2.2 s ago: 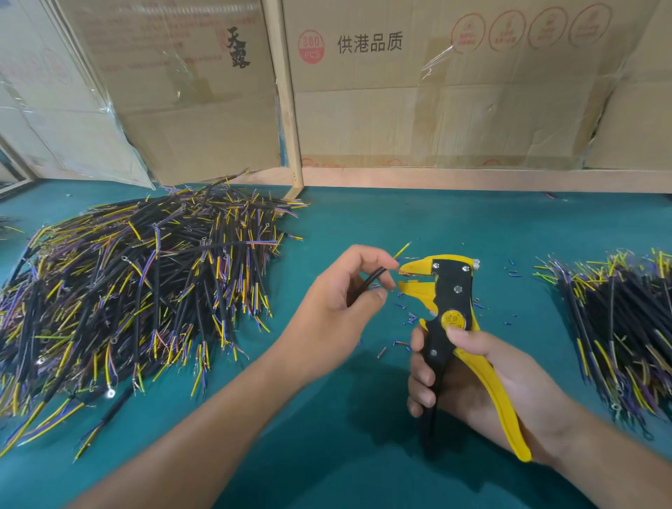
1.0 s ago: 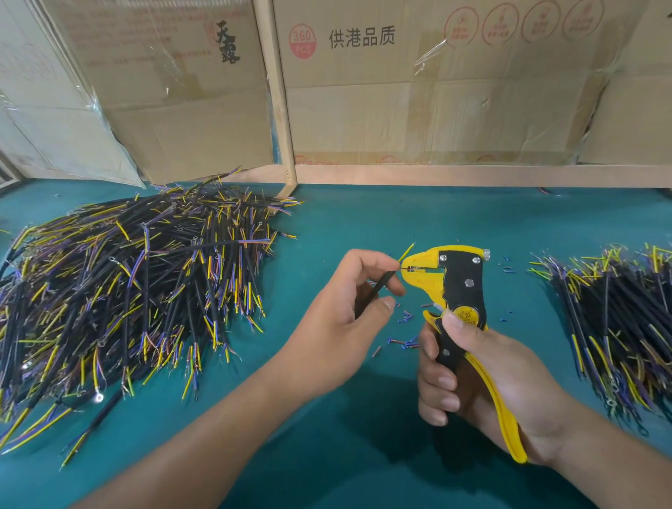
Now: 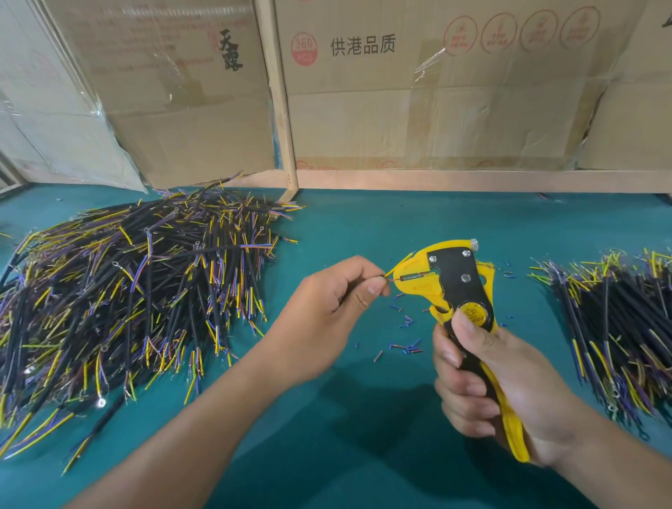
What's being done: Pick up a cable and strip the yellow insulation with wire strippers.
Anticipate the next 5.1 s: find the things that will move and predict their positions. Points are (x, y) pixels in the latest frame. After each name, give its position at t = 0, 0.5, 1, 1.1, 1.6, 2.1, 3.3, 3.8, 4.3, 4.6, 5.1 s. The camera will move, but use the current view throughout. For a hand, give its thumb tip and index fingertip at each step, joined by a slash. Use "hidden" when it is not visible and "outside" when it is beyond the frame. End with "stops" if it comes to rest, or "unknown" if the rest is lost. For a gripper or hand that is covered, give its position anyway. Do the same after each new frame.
yellow and black wire stripper: (472, 316) (459, 320) (487, 300) (484, 302) (459, 324) (451, 330) (449, 330) (448, 330) hidden hidden hidden
short black cable with colored wires: (350, 294) (332, 296) (303, 271) (304, 275) (321, 287) (326, 285) (334, 296) (335, 301) hidden hidden hidden
left hand: (380, 278)/(384, 295) (369, 290)/(369, 311) (338, 252)/(310, 285) (342, 262)/(309, 290) (351, 284)/(352, 276) (358, 279)/(364, 280) (378, 288)/(363, 295) (369, 295)/(347, 293) unknown
right hand: (456, 322)/(453, 367) (443, 333)/(441, 370) (464, 295)/(438, 324) (460, 300)/(434, 330) (437, 327)/(401, 347) (435, 341)/(399, 356) stops

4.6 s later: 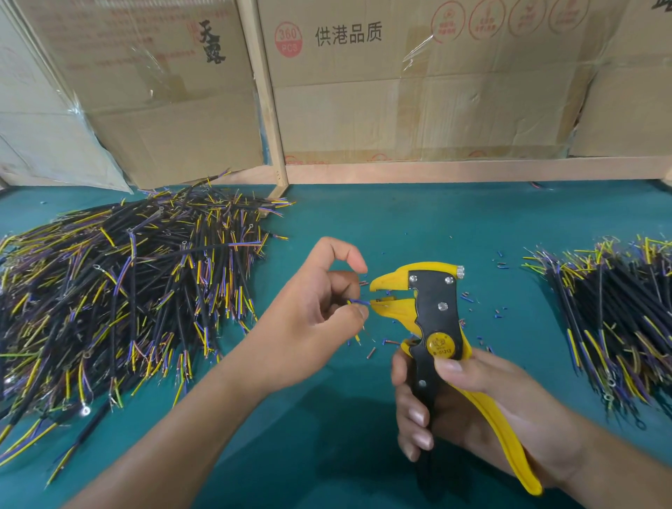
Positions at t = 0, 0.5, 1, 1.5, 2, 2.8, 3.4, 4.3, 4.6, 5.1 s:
short black cable with colored wires: hidden hidden hidden hidden hidden hidden hidden (324, 313) (314, 310) (311, 305)

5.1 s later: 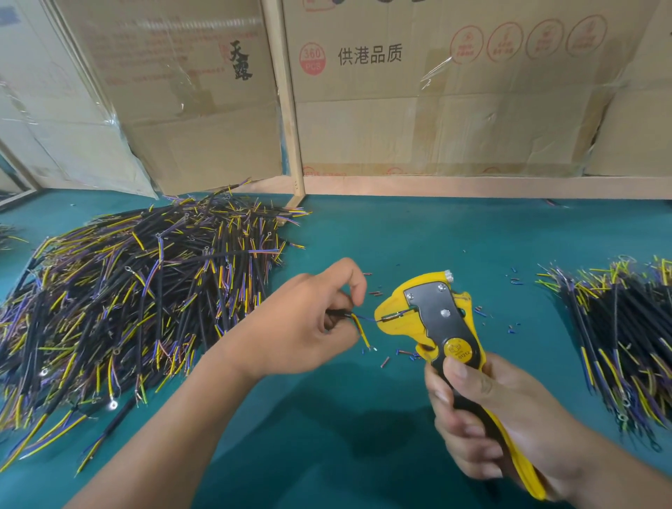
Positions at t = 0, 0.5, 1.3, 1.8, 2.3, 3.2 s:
yellow and black wire stripper: (458, 352) (471, 341) (474, 343) stops
left hand: (344, 320)/(354, 300) (372, 306)/(364, 304) (380, 302)/(371, 308) (374, 296)/(368, 306) (374, 297)/(370, 306) (378, 300)/(375, 311)
right hand: (447, 377)/(448, 407) (460, 358)/(455, 393) (466, 355)/(454, 396) unknown

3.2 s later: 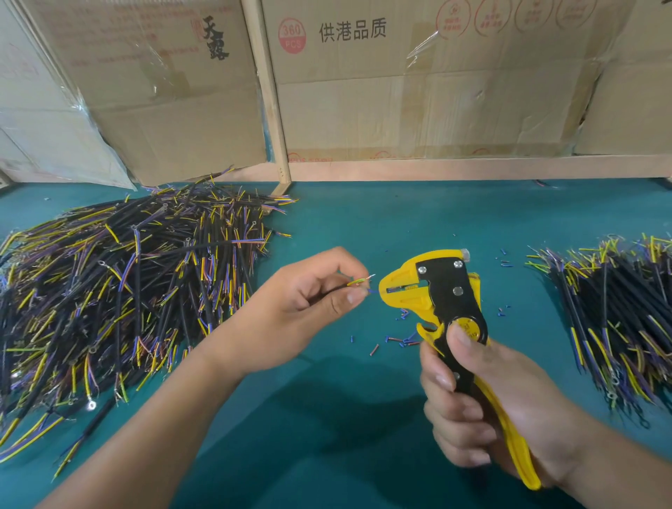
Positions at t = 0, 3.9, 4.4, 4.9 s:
yellow and black wire stripper: (465, 331) (448, 350) (452, 332) (455, 317)
left hand: (363, 287)/(360, 298) (324, 276)/(341, 280) (342, 276)/(345, 289) (346, 266)/(368, 276)
right hand: (450, 340)/(444, 390) (432, 361)/(429, 408) unknown

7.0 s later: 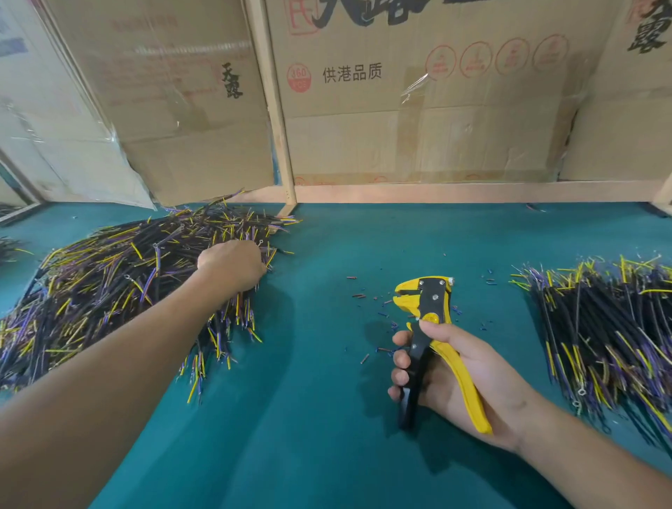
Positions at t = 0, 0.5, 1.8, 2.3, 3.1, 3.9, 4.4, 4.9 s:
yellow and black wire stripper: (429, 323) (429, 323) (425, 324) (425, 324) (449, 313) (442, 315) stops
short black cable with colored wires and ring terminal: hidden (259, 260) (327, 356) (323, 361) (340, 325) (333, 331) (333, 338) (329, 330)
left hand: (257, 262)/(247, 269) (265, 254)/(264, 267) (328, 308)/(325, 297) (336, 362)/(335, 353) (355, 304)/(363, 289) (355, 292)/(372, 293) (359, 302)/(359, 300) (363, 306)/(353, 302)
right hand: (410, 326)/(389, 344) (408, 329)/(388, 344) (406, 328)/(387, 346) (413, 320)/(387, 344) (431, 311)/(408, 325) (425, 313)/(402, 329) stops

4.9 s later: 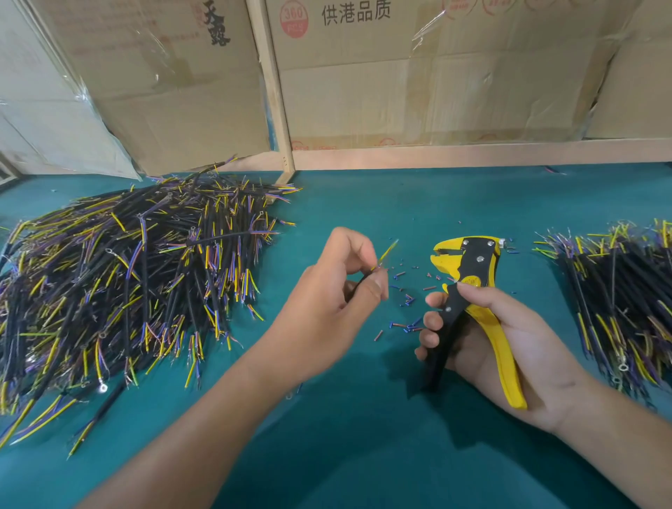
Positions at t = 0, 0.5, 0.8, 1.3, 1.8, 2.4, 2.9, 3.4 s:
short black cable with colored wires and ring terminal: (343, 304) (345, 290) (352, 293) (355, 293) (357, 289) (353, 285) (350, 284) hidden
left hand: (382, 277)/(371, 272) (380, 271)/(387, 274) (378, 276)/(395, 268) (375, 283)/(372, 282) stops

